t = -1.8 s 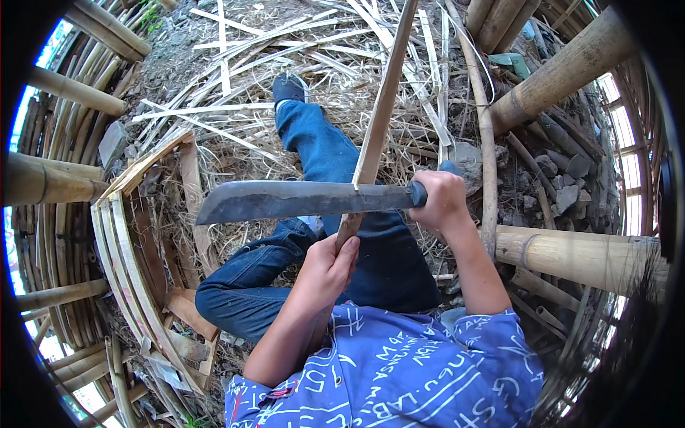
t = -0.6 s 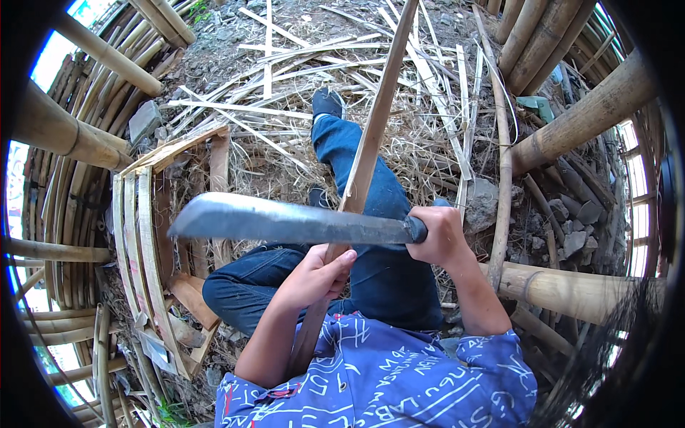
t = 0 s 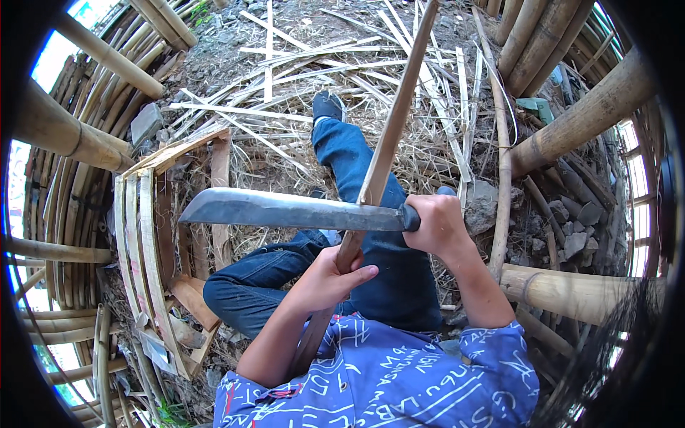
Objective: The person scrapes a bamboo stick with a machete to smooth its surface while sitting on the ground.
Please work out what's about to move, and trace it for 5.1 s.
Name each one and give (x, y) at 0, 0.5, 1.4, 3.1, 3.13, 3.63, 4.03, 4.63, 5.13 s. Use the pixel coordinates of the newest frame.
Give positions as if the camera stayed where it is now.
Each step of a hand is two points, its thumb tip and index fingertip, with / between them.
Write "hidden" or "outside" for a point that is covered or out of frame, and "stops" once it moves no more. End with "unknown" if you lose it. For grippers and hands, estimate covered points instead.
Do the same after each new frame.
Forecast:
machete with dark handle: (317, 214) (320, 204) (345, 143) (318, 189) (316, 187) (309, 200) (310, 202) (298, 206) (288, 210)
long flat bamboo stick: (372, 187) (370, 180) (349, 187) (338, 164) (335, 164) (336, 173) (335, 178) (349, 184) (338, 189)
left hand: (376, 267)/(352, 269) (371, 273)/(347, 269) (364, 287)/(333, 283) (352, 269)/(324, 268) (350, 269)/(324, 267) (350, 276)/(327, 270) (340, 270)/(323, 266) (339, 260)/(332, 258) (340, 264)/(330, 266)
right hand: (408, 216)/(413, 210) (414, 200)/(419, 190) (425, 188)/(431, 182) (400, 194)/(407, 187) (399, 198)/(405, 191) (402, 201)/(404, 190) (398, 209)/(402, 202) (389, 204)/(393, 202) (381, 204)/(383, 201)

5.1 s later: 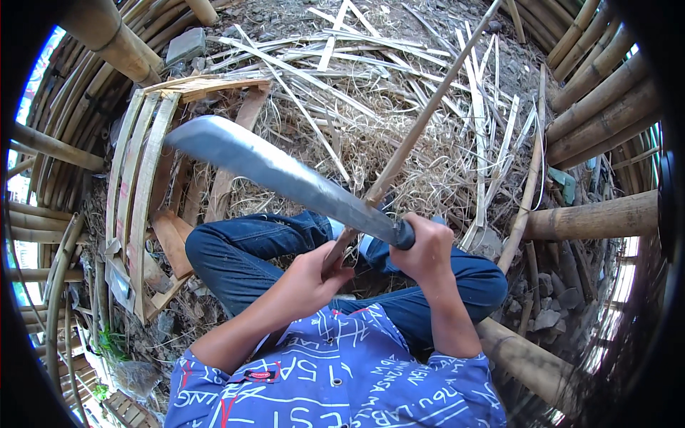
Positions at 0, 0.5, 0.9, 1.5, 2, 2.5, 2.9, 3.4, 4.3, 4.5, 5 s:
machete with dark handle: (312, 189) (307, 186) (294, 197) (344, 193) (355, 182) (410, 156) (394, 154) (467, 154) (364, 167) (360, 163) (365, 159)
long flat bamboo stick: (377, 190) (373, 190) (383, 191) (388, 183) (391, 183) (403, 177) (420, 164) (410, 162) (394, 152) (397, 148) (390, 149)
left hand: (351, 267)/(339, 264) (353, 270)/(341, 258) (353, 281)/(341, 266) (351, 282)/(340, 266) (340, 261)/(328, 255) (365, 266)/(357, 252) (375, 273)/(371, 255) (379, 277)/(369, 258) (361, 264)/(348, 246) (361, 268)/(356, 244) (358, 261)/(361, 226)
right hand: (408, 219)/(411, 218) (400, 223)/(402, 221) (392, 225)/(396, 223) (427, 223)/(432, 223) (413, 248)/(420, 246) (378, 247)/(383, 246) (405, 212)/(410, 210) (440, 197)/(445, 198) (411, 218)/(416, 214) (411, 218)/(416, 215) (392, 229)/(398, 225)

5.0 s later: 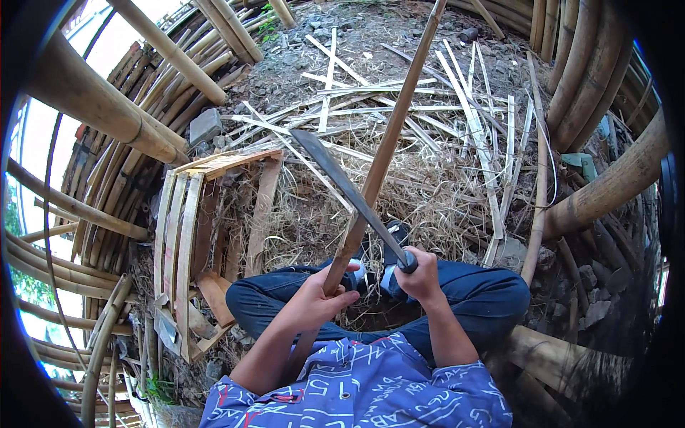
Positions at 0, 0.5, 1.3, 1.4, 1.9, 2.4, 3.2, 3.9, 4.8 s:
machete with dark handle: (361, 205) (335, 223) (351, 243) (351, 246) (319, 250) (332, 278) (309, 264) (351, 254) (384, 203)
long flat bamboo stick: (369, 193) (372, 207) (378, 223) (380, 223) (369, 228) (373, 244) (352, 243) (332, 232) (346, 232)
left hand: (357, 293)/(359, 263) (363, 295)/(358, 280) (352, 310)/(347, 300) (350, 316)/(346, 303) (342, 301)/(346, 306) (328, 316)/(333, 320) (333, 314)/(339, 310) (310, 320)/(314, 323) (316, 317)/(324, 315)
right hand: (397, 262)/(402, 258) (397, 262)/(400, 258) (421, 255)/(423, 251) (421, 257)/(424, 253) (394, 263)/(397, 259) (407, 275)/(411, 265) (383, 274)/(388, 265) (417, 256)/(419, 245) (429, 240)/(433, 236)

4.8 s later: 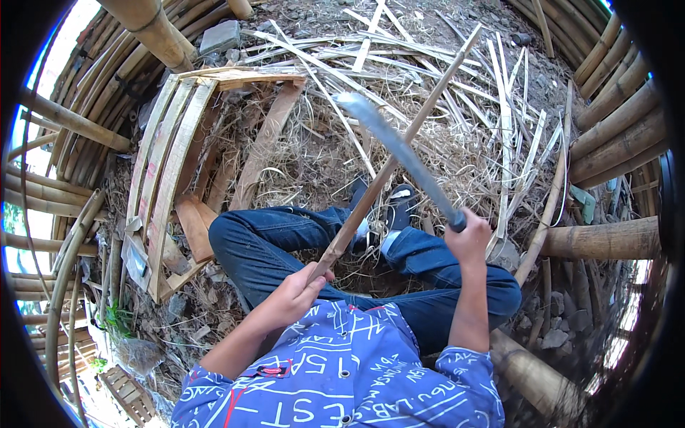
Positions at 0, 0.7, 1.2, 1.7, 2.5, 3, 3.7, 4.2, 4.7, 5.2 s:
machete with dark handle: (415, 167) (341, 199) (379, 200) (361, 192) (338, 203) (376, 183) (364, 189) (367, 182) (385, 183) (382, 186)
long flat bamboo stick: (376, 187) (395, 197) (386, 212) (386, 187) (394, 197) (381, 191) (385, 194) (373, 194) (382, 200) (393, 208)
left hand: (321, 275)/(328, 274) (342, 277)/(350, 273) (333, 288)/(339, 288) (332, 282)/(337, 284) (335, 284)/(339, 285) (330, 286)/(332, 288) (324, 294)/(326, 295) stops
right hand: (450, 220)/(454, 217) (414, 229)/(418, 221) (435, 220)/(446, 212) (426, 220)/(432, 214) (422, 221)/(428, 216) (437, 216)/(443, 209) (431, 215)/(437, 207) (430, 221)/(439, 214) (445, 214)/(452, 206) (449, 208)/(455, 201)

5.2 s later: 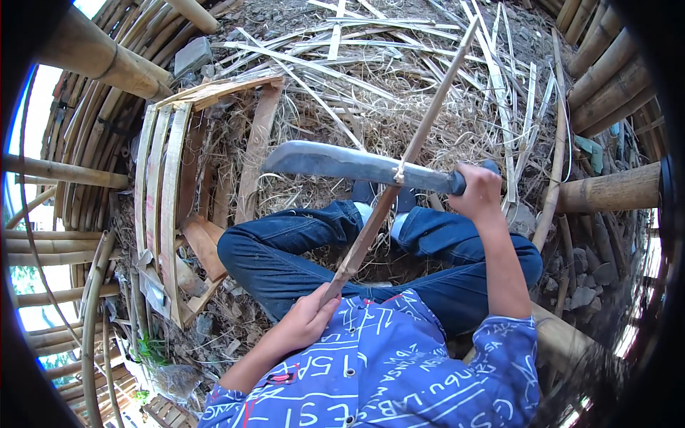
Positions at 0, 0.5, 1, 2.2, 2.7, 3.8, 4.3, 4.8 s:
machete with dark handle: (377, 169) (349, 175) (336, 185) (347, 230) (369, 138) (419, 82) (412, 106) (444, 109)
long flat bamboo stick: (391, 190) (383, 193) (395, 191) (371, 176) (384, 188) (383, 185) (388, 184) (386, 200)
left hand: (337, 296)/(337, 296) (341, 297)/(342, 297) (343, 296)/(344, 296) (332, 288)/(335, 291) (337, 298)/(341, 298) (327, 312)/(329, 309) (314, 316)/(314, 314) (300, 319)/(303, 312)
right hand: (451, 179)/(455, 170) (438, 186)/(442, 172) (426, 195)/(429, 185) (423, 213)/(428, 198) (437, 172)/(441, 165) (463, 112)/(469, 112) (463, 133)/(467, 127) (476, 142)/(482, 139)

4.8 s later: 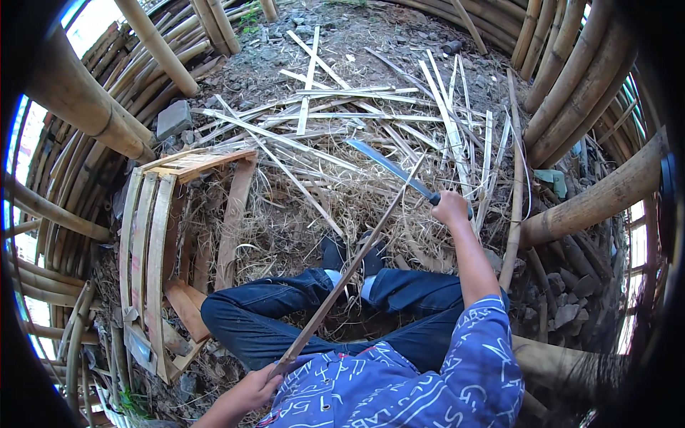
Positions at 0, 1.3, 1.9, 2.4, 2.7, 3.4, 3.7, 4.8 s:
machete with dark handle: (405, 177) (484, 194) (493, 180) (391, 192) (353, 225) (346, 247) (346, 243) (330, 251)
long flat bamboo stick: (353, 267) (249, 236) (329, 208) (371, 230) (378, 234) (377, 241) (377, 240) (365, 248)
left hand: (282, 376)/(285, 369) (192, 351)/(194, 354) (277, 325)/(269, 330) (341, 311)/(338, 289) (348, 312)/(346, 290) (345, 319)/(347, 295) (348, 315)/(350, 291) (340, 322)/(329, 293)
right hand: (436, 204)/(441, 199) (486, 210)/(491, 209) (469, 222)/(469, 225) (426, 239)/(430, 237) (413, 253)/(415, 242) (411, 261)/(412, 246) (406, 263)/(406, 249) (394, 259)/(397, 254)

